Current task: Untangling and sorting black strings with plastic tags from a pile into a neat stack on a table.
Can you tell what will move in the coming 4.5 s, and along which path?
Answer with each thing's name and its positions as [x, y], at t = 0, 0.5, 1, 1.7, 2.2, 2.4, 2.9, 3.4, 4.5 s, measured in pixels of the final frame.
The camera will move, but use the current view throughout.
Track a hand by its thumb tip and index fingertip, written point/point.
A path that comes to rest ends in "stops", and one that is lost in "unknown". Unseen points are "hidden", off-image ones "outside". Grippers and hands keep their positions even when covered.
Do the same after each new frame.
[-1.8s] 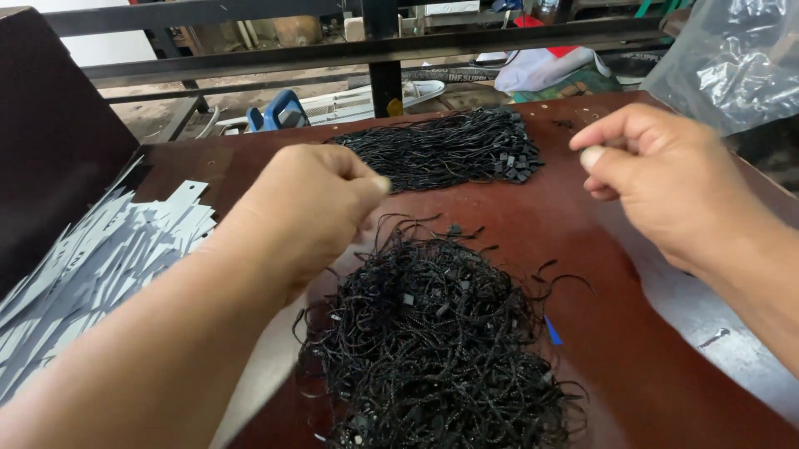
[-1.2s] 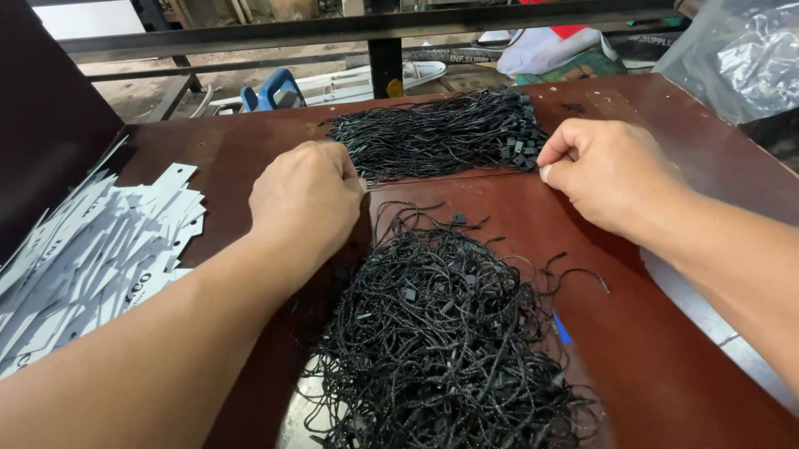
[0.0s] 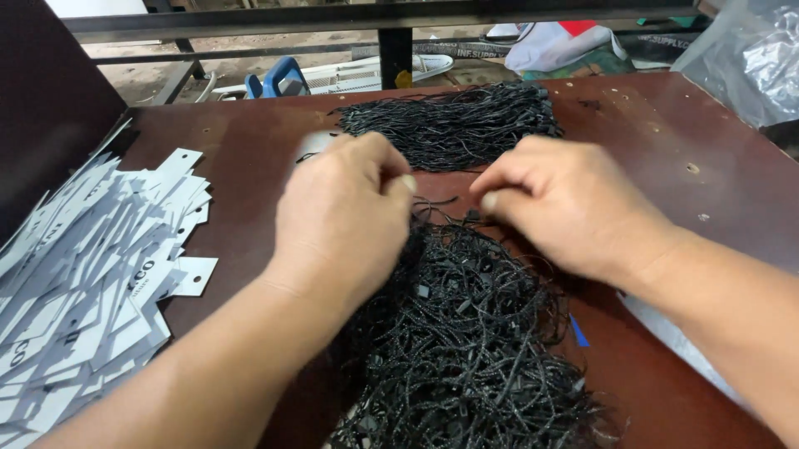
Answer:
black string with plastic tag: [469, 218] [509, 181] [506, 178] [480, 179] [463, 172] [464, 172] hidden hidden hidden
left hand: [400, 179]/[405, 190] [481, 208]/[483, 228] [429, 192]/[396, 224] [374, 182]/[375, 206] [350, 176]/[355, 188] [352, 175]/[358, 183] [328, 179]/[348, 170] [433, 242]/[425, 247] [412, 239]/[417, 252]
right hand: [486, 200]/[474, 195] [537, 150]/[536, 156] [592, 166]/[584, 178] [590, 175]/[578, 189] [572, 161]/[563, 176] [567, 164]/[563, 167] [589, 149]/[576, 151] [519, 247]/[504, 240] [553, 270]/[567, 283]

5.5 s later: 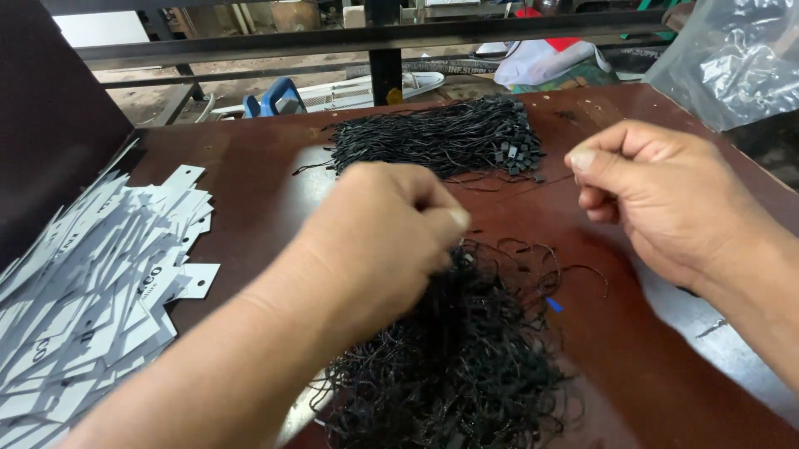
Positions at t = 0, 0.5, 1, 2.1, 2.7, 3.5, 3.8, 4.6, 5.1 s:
black string with plastic tag: [518, 193] [485, 192] [463, 199] [445, 178] hidden hidden hidden hidden hidden
left hand: [455, 219]/[458, 244] [425, 200]/[420, 197] [371, 212]/[368, 222] [347, 173]/[354, 184] [333, 173]/[342, 181] [419, 252]/[410, 261] stops
right hand: [573, 158]/[579, 165] [557, 192]/[545, 186] [561, 194]/[552, 199] [535, 167]/[535, 169] [559, 161]/[550, 166] [558, 331]/[541, 296] [544, 324]/[529, 287] [561, 296]/[549, 297] [558, 288]/[544, 283]

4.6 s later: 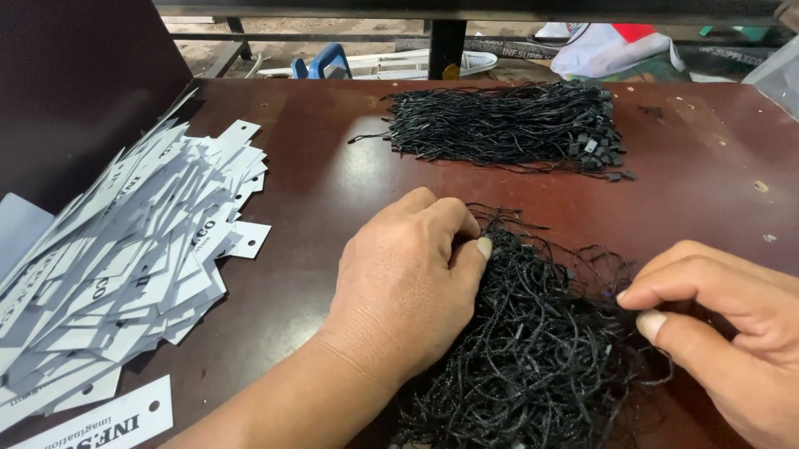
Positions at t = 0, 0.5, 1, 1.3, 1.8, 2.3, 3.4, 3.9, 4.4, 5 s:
black string with plastic tag: hidden [622, 311] [628, 294] [649, 276] [620, 238] [612, 213] [578, 169] [522, 201] [536, 213] [524, 171]
left hand: [480, 244]/[468, 249] [479, 244]/[469, 252] [497, 223]/[481, 242] [654, 306]/[656, 233] [618, 259]/[604, 264] [604, 225]/[610, 214] [530, 139]/[561, 134] [406, 188]/[410, 217] [450, 166]/[455, 199] [416, 169]/[430, 168]
right hand: [640, 313]/[624, 312] [636, 304]/[619, 296] [654, 288]/[628, 281] [644, 262]/[640, 247] [638, 258]/[619, 244] [653, 257]/[628, 247] [647, 226]/[627, 235] [648, 222]/[628, 226] [634, 199]/[619, 213] [637, 181]/[627, 192]

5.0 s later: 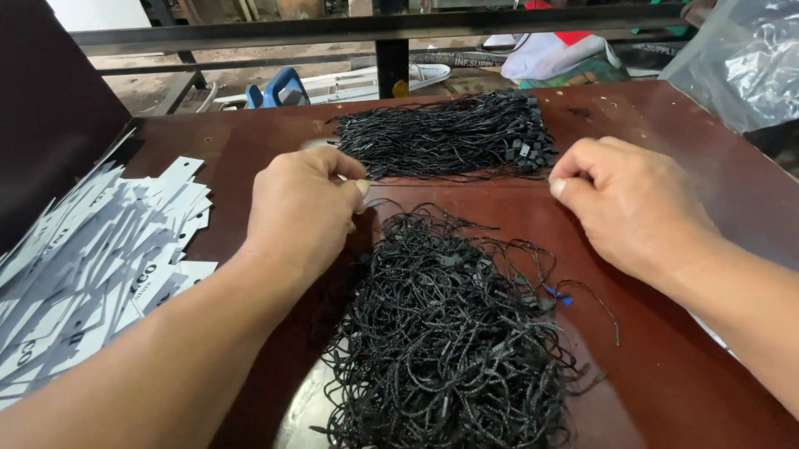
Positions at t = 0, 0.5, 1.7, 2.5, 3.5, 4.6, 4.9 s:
black string with plastic tag: hidden hidden [542, 289] [548, 267] [561, 250] [547, 196] [511, 207]
left hand: [354, 190]/[369, 188] [356, 177]/[356, 181] [330, 182]/[337, 185] [334, 190]/[341, 195] [334, 191]/[344, 195] [571, 223]/[583, 176] [482, 216]/[488, 236]
right hand: [564, 181]/[558, 192] [551, 164]/[546, 166] [548, 307]/[553, 293] [585, 267]/[571, 268] [592, 255]/[586, 231] [573, 157]/[551, 165] [570, 190]/[556, 192]

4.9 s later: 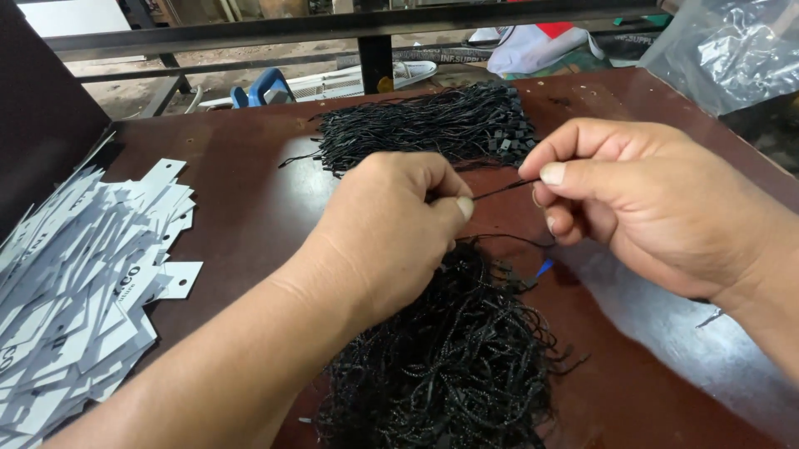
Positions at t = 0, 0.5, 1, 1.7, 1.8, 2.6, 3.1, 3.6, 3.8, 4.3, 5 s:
black string with plastic tag: [487, 195] [544, 211] [516, 201] [481, 166] [468, 170] [424, 187] [435, 172] [438, 169] hidden hidden hidden
black string with plastic tag: hidden hidden hidden hidden hidden hidden hidden hidden hidden [443, 228] [455, 216]
left hand: [457, 204]/[464, 223] [515, 168]/[460, 107] [498, 200]/[491, 236] [440, 159]/[453, 156] [413, 172]/[422, 176] [324, 179]/[324, 190] [345, 172]/[342, 179] [339, 169]/[341, 177] [317, 162]/[329, 166] [399, 218]/[401, 231] [400, 216]/[405, 229]
right hand: [545, 176]/[531, 178] [551, 192]/[543, 169] [533, 208]/[525, 195] [556, 191]/[556, 202] [560, 188]/[558, 199] [523, 173]/[520, 186] [527, 160]/[528, 161] [533, 152]/[529, 154] [562, 149]/[552, 140] [458, 232]/[460, 230] [485, 208]/[462, 213]

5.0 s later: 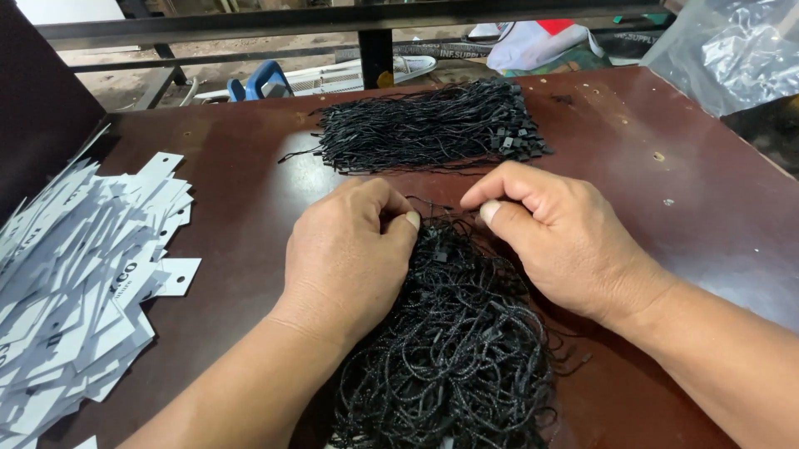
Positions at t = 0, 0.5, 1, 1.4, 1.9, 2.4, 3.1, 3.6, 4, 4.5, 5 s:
black string with plastic tag: [459, 217] [477, 213] [467, 209] [472, 218] [500, 227] [474, 195] [439, 176] [441, 171] [442, 167] hidden hidden
left hand: [403, 217]/[408, 230] [459, 224]/[478, 151] [432, 197]/[429, 230] [430, 227]/[432, 241] [491, 236]/[478, 245] [425, 173]/[392, 220] [328, 176]/[329, 194] [336, 169]/[342, 184] [344, 166]/[344, 174] [314, 155]/[325, 146] [400, 216]/[385, 217]
right hand: [490, 209]/[467, 213] [475, 224]/[478, 215] [515, 215]/[500, 206] [526, 206]/[520, 206] [518, 227]/[511, 215] [539, 217]/[535, 203] [553, 176]/[541, 184] [540, 163]/[538, 165] [534, 158]/[536, 160] [566, 159]/[555, 162] [543, 284]/[524, 267]

